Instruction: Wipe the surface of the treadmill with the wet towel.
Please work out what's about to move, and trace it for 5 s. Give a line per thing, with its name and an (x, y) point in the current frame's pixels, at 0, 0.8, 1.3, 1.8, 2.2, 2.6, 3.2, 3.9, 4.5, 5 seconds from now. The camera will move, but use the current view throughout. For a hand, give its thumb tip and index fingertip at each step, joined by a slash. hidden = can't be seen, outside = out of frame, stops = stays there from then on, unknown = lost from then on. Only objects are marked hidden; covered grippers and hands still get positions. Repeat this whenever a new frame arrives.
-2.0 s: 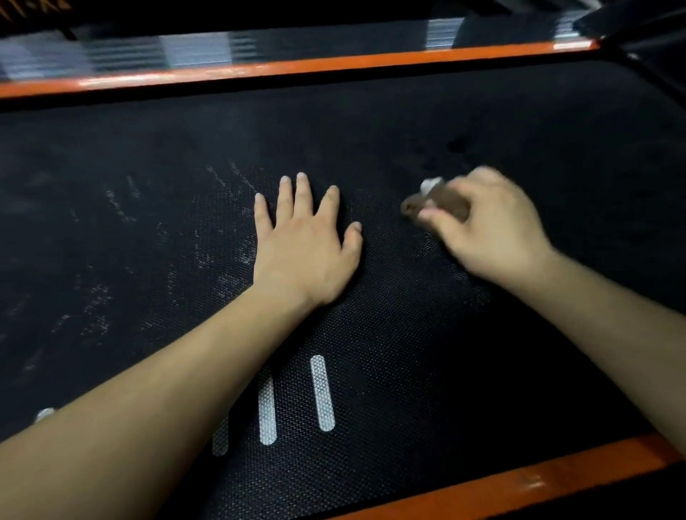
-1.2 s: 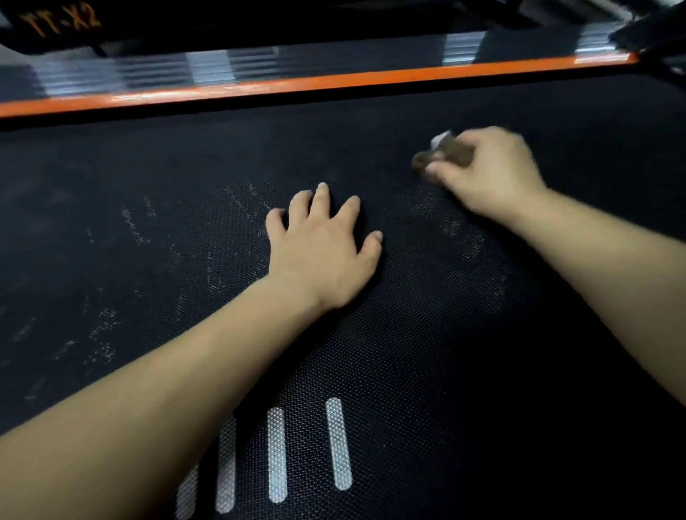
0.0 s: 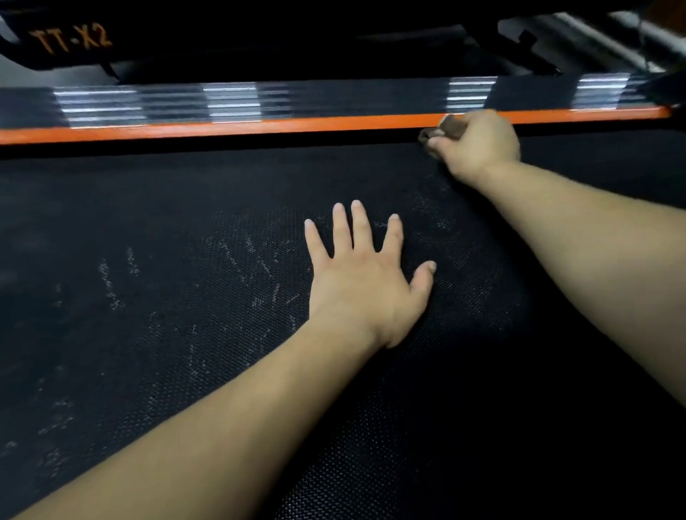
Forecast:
brown towel with white trim: (446, 131) (506, 137) (494, 195) (527, 281) (569, 370) (609, 447) outside outside outside outside
left hand: (427, 260)/(392, 211) (429, 260)/(393, 212) (419, 260)/(395, 222) (481, 338)/(436, 270) (480, 339)/(436, 270) (481, 343)/(441, 274) (528, 404)/(472, 316) (580, 458)/(520, 357) (590, 413)/(544, 333) (609, 402)/(546, 325)
right hand: (424, 138)/(439, 132) (490, 143)/(507, 141) (477, 203)/(492, 200) (504, 296)/(526, 295) (548, 395)/(557, 379) (590, 486)/(606, 466) (664, 454)/outside outside outside outside

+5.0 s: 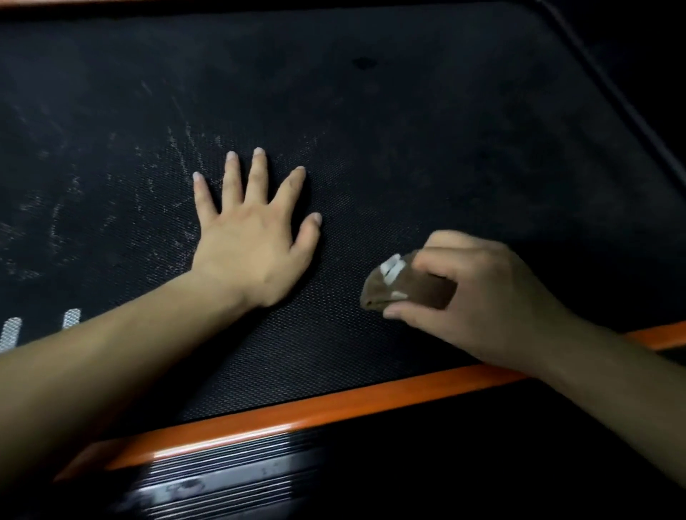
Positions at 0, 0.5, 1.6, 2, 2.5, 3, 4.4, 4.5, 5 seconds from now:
brown towel with white trim: (407, 285) (429, 163) (378, 99) (382, 48) (367, 33) (329, 43) outside (384, 16) (433, 5)
left hand: (317, 213)/(297, 166) (322, 176)/(312, 138) (319, 135)/(301, 100) (320, 133)/(302, 95) (318, 133)/(300, 94) stops
right hand: (385, 314)/(423, 300) (406, 175)/(434, 175) (361, 108)/(383, 109) (361, 57)/(385, 57) (348, 41)/(369, 46) (314, 56)/(336, 57) (381, 8)/(402, 11) (364, 28)/(386, 33) (407, 15)/(427, 21)

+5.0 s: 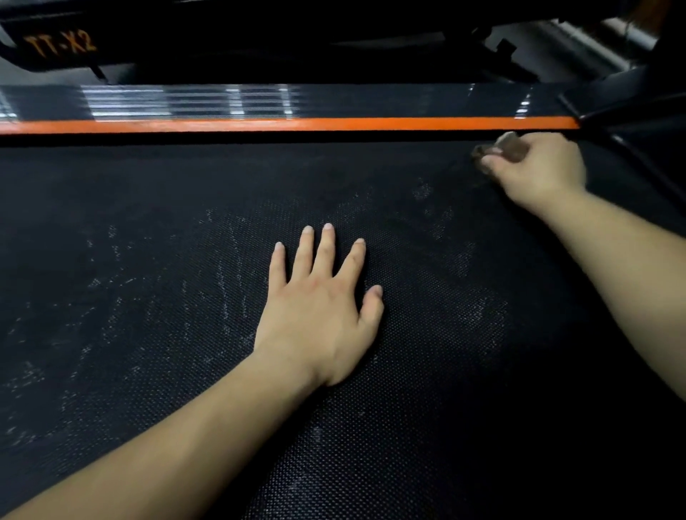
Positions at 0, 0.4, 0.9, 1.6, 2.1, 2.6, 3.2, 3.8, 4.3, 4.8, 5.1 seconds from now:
brown towel with white trim: (506, 149) (499, 168) (505, 194) (553, 244) (549, 311) (553, 445) outside outside outside (610, 292) (620, 249)
left hand: (376, 282)/(361, 230) (376, 283)/(360, 231) (378, 282)/(361, 233) (376, 284)/(359, 234) (378, 286)/(359, 236) (385, 296)/(362, 246) (457, 389)/(426, 314) (495, 393)/(469, 321) (497, 353)/(466, 289) stops
right hand: (477, 157)/(497, 161) (475, 175)/(496, 179) (483, 199)/(504, 207) (521, 247)/(550, 260) (523, 317)/(555, 328) (514, 456)/(570, 478) (636, 490)/outside outside (666, 357)/outside (578, 299)/(601, 299) (593, 250)/(617, 257)

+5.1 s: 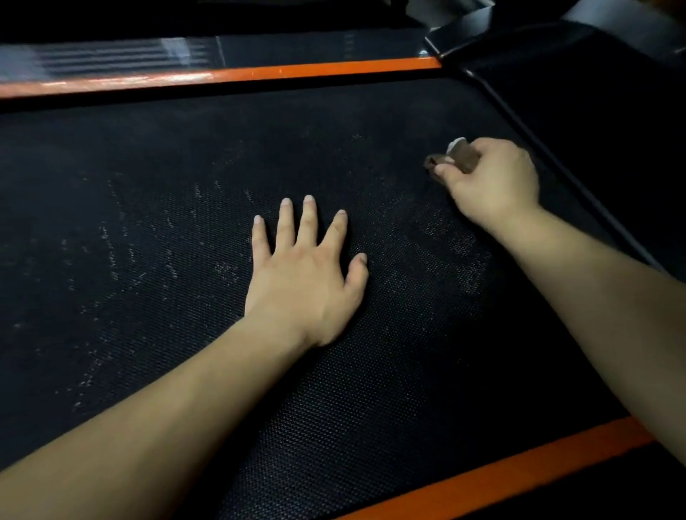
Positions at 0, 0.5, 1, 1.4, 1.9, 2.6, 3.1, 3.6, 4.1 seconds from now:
brown towel with white trim: (457, 159) (393, 165) (400, 125) (404, 92) (389, 72) (417, 66) (430, 69) (419, 101) (444, 84)
left hand: (361, 249)/(340, 204) (363, 247)/(342, 201) (349, 187)/(324, 153) (347, 183)/(324, 148) (349, 182)/(324, 145) (349, 183)/(325, 143) (351, 182)/(327, 145) (353, 185)/(327, 148) (384, 192)/(353, 152)
right hand: (437, 162)/(458, 167) (379, 176)/(398, 174) (382, 137)/(402, 137) (383, 100)/(403, 101) (368, 77)/(385, 82) (399, 74)/(419, 73) (414, 72)/(435, 78) (404, 114)/(423, 120) (430, 90)/(448, 93)

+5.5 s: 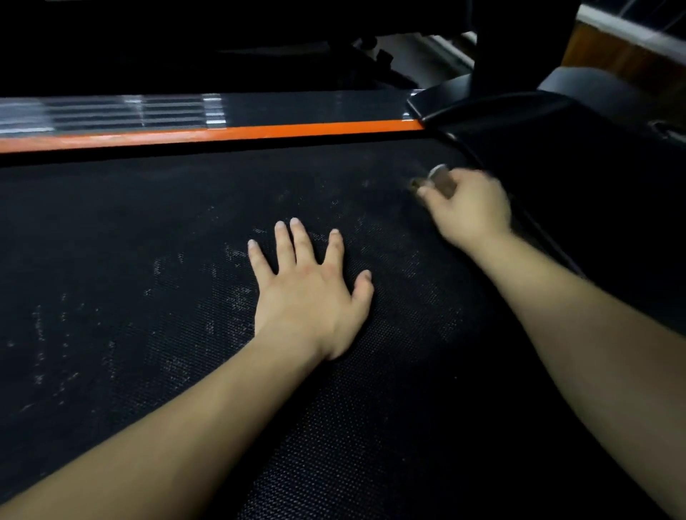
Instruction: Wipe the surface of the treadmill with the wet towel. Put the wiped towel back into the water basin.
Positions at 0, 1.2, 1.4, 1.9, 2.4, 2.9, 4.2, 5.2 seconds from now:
brown towel with white trim: (436, 183) (484, 212) (478, 221) (515, 238) (490, 324) (561, 302) (644, 425) outside
left hand: (366, 269)/(333, 226) (365, 270)/(331, 227) (366, 269)/(331, 226) (366, 272)/(332, 229) (362, 274)/(331, 233) (399, 405)/(368, 319) (395, 407)/(366, 327) outside
right hand: (421, 188)/(440, 196) (466, 213)/(481, 218) (462, 221)/(475, 228) (500, 236)/(514, 231) (473, 324)/(490, 331) (540, 303)/(555, 298) (622, 423)/(637, 407) outside

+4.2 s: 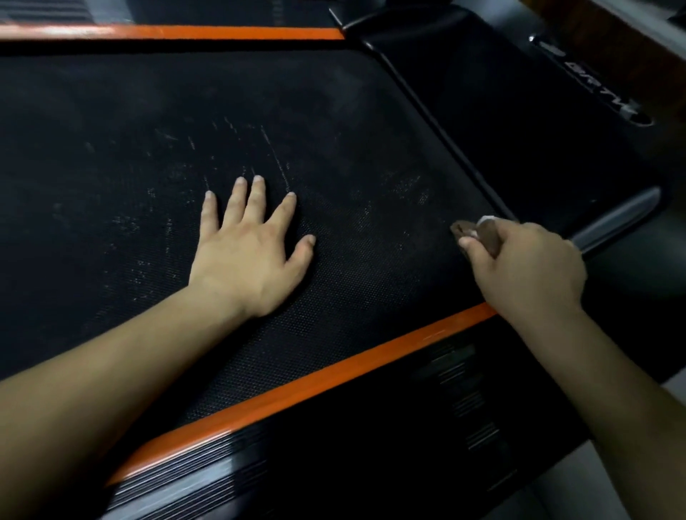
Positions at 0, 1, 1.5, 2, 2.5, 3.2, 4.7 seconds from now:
brown towel with white trim: (480, 235) outside outside hidden hidden hidden hidden
left hand: (311, 233)/(290, 188) outside unknown
right hand: (465, 232)/(480, 228) outside outside unknown

